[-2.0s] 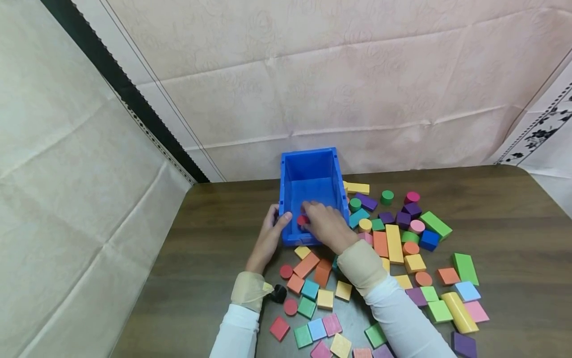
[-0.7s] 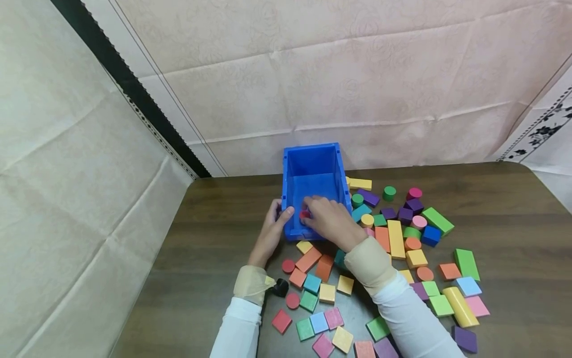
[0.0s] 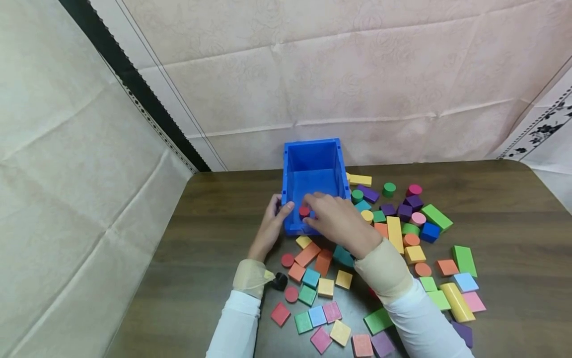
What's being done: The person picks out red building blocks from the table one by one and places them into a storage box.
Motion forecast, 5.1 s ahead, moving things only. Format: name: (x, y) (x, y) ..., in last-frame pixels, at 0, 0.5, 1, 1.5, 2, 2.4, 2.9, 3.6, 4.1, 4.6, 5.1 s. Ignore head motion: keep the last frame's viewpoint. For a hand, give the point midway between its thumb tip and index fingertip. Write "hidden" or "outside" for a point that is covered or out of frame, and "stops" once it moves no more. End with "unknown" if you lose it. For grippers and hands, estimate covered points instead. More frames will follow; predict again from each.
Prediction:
right hand: (301, 217) (289, 229) (279, 243) (278, 250) (281, 258) (277, 261) (279, 263) (276, 270) (275, 266) (280, 266) (277, 263)

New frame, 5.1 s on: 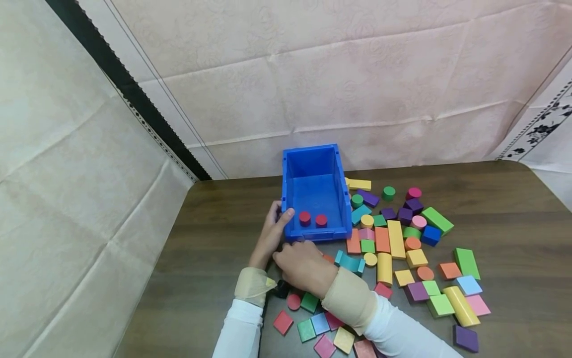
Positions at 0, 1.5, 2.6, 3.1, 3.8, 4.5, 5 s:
right hand: (278, 269) (275, 262) (279, 249) (280, 245) (280, 242) (282, 236) (283, 234)

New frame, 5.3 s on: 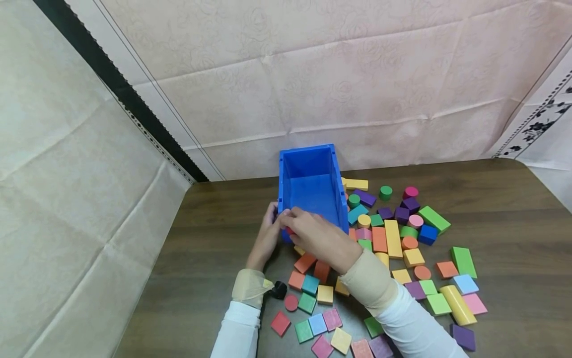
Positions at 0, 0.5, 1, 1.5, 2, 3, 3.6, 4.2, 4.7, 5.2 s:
red cylinder block: (290, 231) (291, 228) (294, 224) (298, 219) (302, 209) (314, 193) (316, 187) (309, 187) (317, 182) (314, 184)
right hand: (281, 234) (283, 232) (286, 229) (290, 222) (294, 214) (306, 198) (305, 196) (299, 198) (304, 191) (303, 189)

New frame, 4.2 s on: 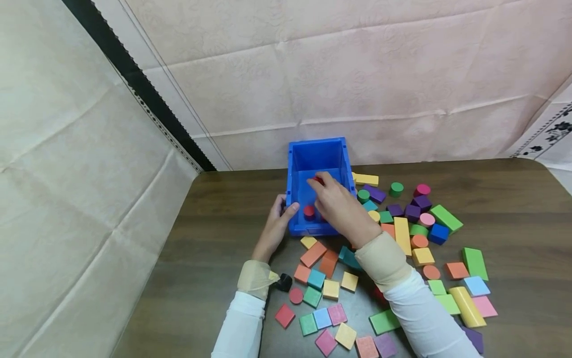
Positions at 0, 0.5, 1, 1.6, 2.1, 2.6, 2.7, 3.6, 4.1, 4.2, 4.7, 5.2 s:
red cylinder block: (318, 181) (326, 177) (323, 178) (319, 179) (315, 180) (315, 181) (315, 181) (319, 190) (320, 195) stops
right hand: (307, 192) (313, 185) (312, 183) (309, 191) (305, 193) (305, 195) (305, 195) (304, 202) (304, 205) (305, 206) (307, 207) (309, 208)

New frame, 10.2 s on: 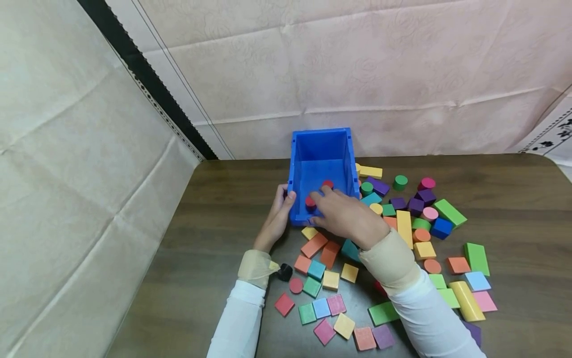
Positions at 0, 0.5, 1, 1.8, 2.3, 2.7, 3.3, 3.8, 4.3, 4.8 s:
right hand: (307, 211) (305, 215) (294, 236) (285, 266) (284, 275) (282, 283) (281, 291) (284, 296) stops

